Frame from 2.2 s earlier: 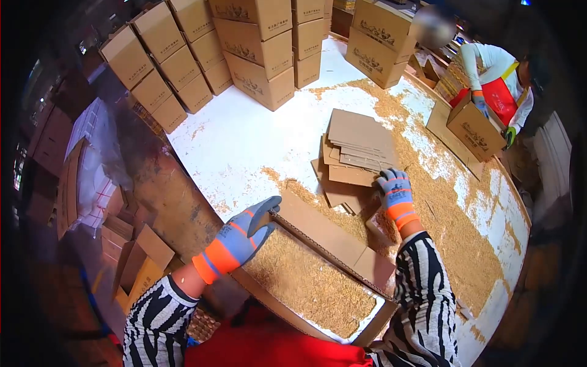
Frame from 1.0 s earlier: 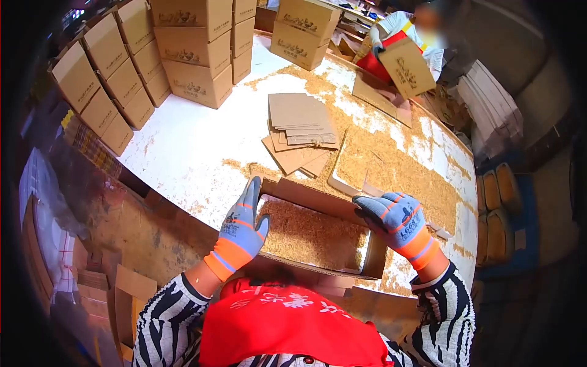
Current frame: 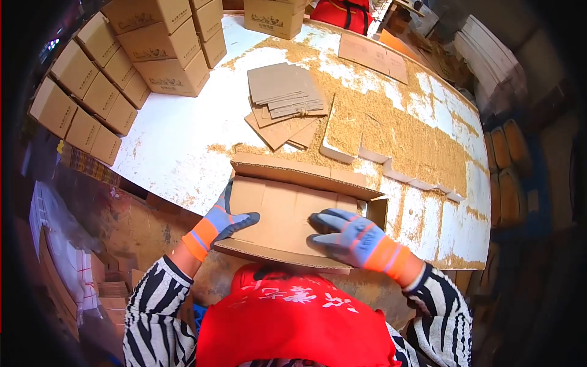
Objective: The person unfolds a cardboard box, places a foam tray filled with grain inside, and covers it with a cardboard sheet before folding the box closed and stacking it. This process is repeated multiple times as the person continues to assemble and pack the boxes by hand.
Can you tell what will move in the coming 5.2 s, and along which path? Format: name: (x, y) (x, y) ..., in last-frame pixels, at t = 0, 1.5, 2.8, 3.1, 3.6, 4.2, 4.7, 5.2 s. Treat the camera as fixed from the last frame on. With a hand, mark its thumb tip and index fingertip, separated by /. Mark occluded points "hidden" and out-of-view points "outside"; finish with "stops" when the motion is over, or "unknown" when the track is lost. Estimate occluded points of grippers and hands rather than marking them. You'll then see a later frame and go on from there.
brown cardboard box: (303, 217) (173, 150) (166, 150) stops
cardboard sheet: (298, 218) (166, 148) (156, 149) stops
brown cardboard box: hidden (257, 208) (269, 220) (256, 251) (291, 245) (305, 211) (299, 215) (309, 228)
left hand: (257, 217)/(244, 182) (145, 183)/(149, 179) (286, 186)/(234, 172) (242, 219)/(182, 163) (222, 223)/(209, 195) (280, 210)/(267, 191) (276, 175)/(238, 133) (277, 177)/(250, 172)
right hand: (332, 250)/(313, 239) (192, 154)/(213, 145) (332, 282)/(327, 215) (349, 257)/(337, 231) (390, 214)/(424, 183) (370, 214)/(391, 196) (409, 197)/(420, 161) (398, 204)/(387, 196)

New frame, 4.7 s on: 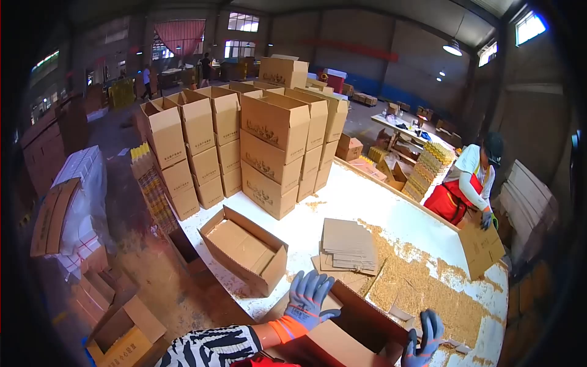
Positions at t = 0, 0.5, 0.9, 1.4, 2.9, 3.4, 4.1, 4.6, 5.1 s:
brown cardboard box: (353, 328) (343, 344) (349, 327) (328, 342) (339, 356) (332, 347) (332, 339) (335, 337) (338, 336)
foam tray of grain: hidden hidden (444, 307) (443, 315) (377, 331) (347, 333) (343, 336) stops
foam tray of grain: hidden hidden (424, 301) (424, 301) (424, 301) (424, 301) (430, 303) (425, 341) outside
left hand: (338, 307)/(327, 276) (339, 308)/(317, 300) (279, 280)/(299, 290) (308, 295)/(315, 282) (317, 288)/(317, 282) (309, 286)/(312, 282) (310, 287)/(310, 283) unknown
right hand: (414, 332)/(426, 313) (407, 344)/(401, 339) outside/(393, 362) (434, 343)/(432, 344) (416, 362)/(429, 343) (386, 353)/(399, 349) (424, 321)/(420, 326) unknown

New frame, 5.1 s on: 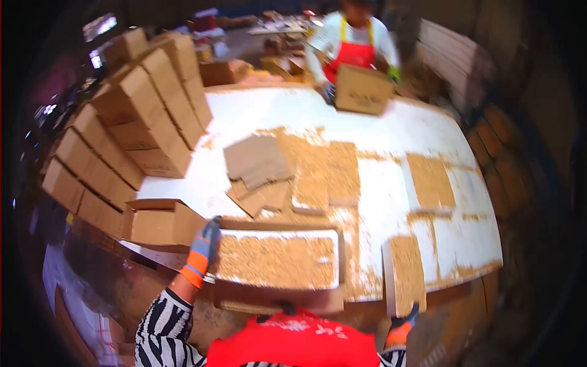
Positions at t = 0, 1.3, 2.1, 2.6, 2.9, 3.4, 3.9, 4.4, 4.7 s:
brown cardboard box: (277, 261) (259, 264) (223, 245) (252, 258) (251, 265) (243, 270) (260, 267) (268, 266) (280, 262)
foam tray of grain: (405, 273) (269, 263) (257, 266) (257, 266) (257, 266) (257, 266) (257, 266) (257, 266) hidden
cardboard sheet: hidden (221, 204) (250, 193) (279, 121) (227, 217) (239, 236) (257, 257) (274, 267) (287, 265)
left hand: (215, 226)/(219, 225) (249, 265)/(248, 247) (217, 233)/(206, 217) (222, 238)/(217, 220) (217, 234)/(217, 225) (215, 238)/(216, 227) (217, 235)/(219, 225) (212, 253)/(217, 239) (241, 261)/(227, 243)
right hand: (412, 305)/(412, 299) (334, 258)/(344, 242) (263, 206)/(253, 197) (312, 98)/(310, 96) (280, 200)/(266, 178) (258, 237)/(252, 232) (250, 270)/(243, 258) (300, 286)/(276, 285) (350, 249)/(350, 224)

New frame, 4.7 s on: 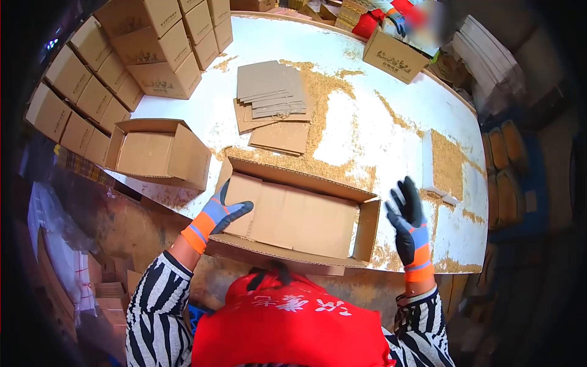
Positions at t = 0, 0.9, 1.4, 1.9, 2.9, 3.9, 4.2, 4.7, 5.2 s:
brown cardboard box: (298, 216) (172, 135) (141, 118) (140, 120) (133, 124) stops
cardboard sheet: (303, 220) (182, 150) (143, 116) (142, 116) hidden hidden hidden hidden hidden
brown cardboard box: hidden (264, 217) (264, 217) (264, 217) (303, 194) (297, 250) (287, 227) (274, 232) (257, 248)
left hand: (251, 208)/(234, 182) (109, 135)/(120, 124) (111, 138)/(116, 134) (109, 156)/(123, 153) (222, 181)/(208, 170) (236, 211)/(240, 187) (229, 196)/(220, 176) (230, 233)/(249, 234) (274, 210)/(237, 158)
right hand: (384, 218)/(389, 190) (255, 165)/(269, 146) (172, 119)/(187, 103) (166, 114)/(185, 95) (368, 213)/(372, 203) (387, 230)/(370, 208) (398, 207)/(419, 187) (364, 245)/(348, 239) (336, 281)/(340, 247)

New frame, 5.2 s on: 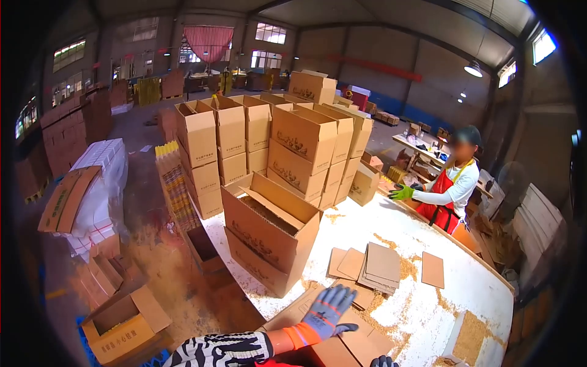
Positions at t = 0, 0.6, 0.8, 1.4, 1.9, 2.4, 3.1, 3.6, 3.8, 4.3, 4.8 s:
brown cardboard box: (335, 341) (394, 321) (361, 335) (379, 340) (383, 338) (373, 341) (350, 351) (372, 345) (378, 344) (357, 346) (337, 334)
foam tray of grain: (465, 338) (465, 338) (465, 338) (463, 334) outside outside (373, 335) (360, 337) stops
foam tray of grain: (480, 343) (480, 343) (480, 343) (480, 343) (480, 343) (480, 343) (480, 343) (480, 343) (480, 343) (473, 346) (466, 358)
left hand: (357, 325)/(352, 291) (323, 272)/(343, 283) (300, 314)/(301, 304) (325, 303)/(330, 287) (327, 302)/(330, 288) (329, 305)/(331, 287) (333, 293)/(345, 294) (331, 290)/(332, 289) (323, 293)/(328, 288) (316, 288)/(314, 285) (296, 270)/(297, 271)
right hand: outside/(380, 358) (410, 352)/(425, 331) outside/(381, 355) (446, 351)/(455, 349) outside outside (413, 350)/(423, 340) (395, 355)/(412, 350) (416, 350)/(429, 337) (454, 366)/(458, 364) outside

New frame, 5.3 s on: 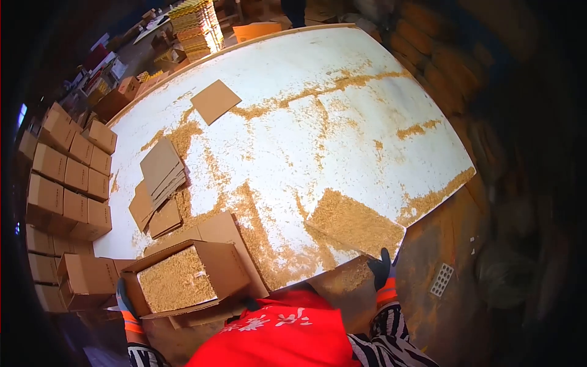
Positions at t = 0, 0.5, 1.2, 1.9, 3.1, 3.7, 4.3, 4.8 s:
brown cardboard box: (183, 280) (178, 283) (151, 307) (152, 295) (156, 292) (149, 303) (146, 308) (177, 288)
foam tray of grain: (356, 226) (216, 221) (161, 292) (161, 298) (175, 292) (175, 292) (175, 292) hidden
cardboard sheet: hidden (152, 168) (152, 168) (152, 168) (133, 148) (127, 286) (152, 306) (179, 293)
left hand: (122, 283)/(124, 277) (129, 280)/(130, 271) (127, 288)/(110, 276) (183, 307)/(175, 288) (124, 295)/(120, 283) (123, 299)/(124, 285) (124, 306)/(116, 287) (152, 296)/(144, 275)
right hand: (375, 258)/(388, 249) (284, 272)/(274, 248) (175, 312)/(191, 286) (199, 315)/(194, 299) (158, 136)/(159, 124) (158, 286)/(141, 280) (189, 325)/(183, 318) (210, 298)/(219, 263)

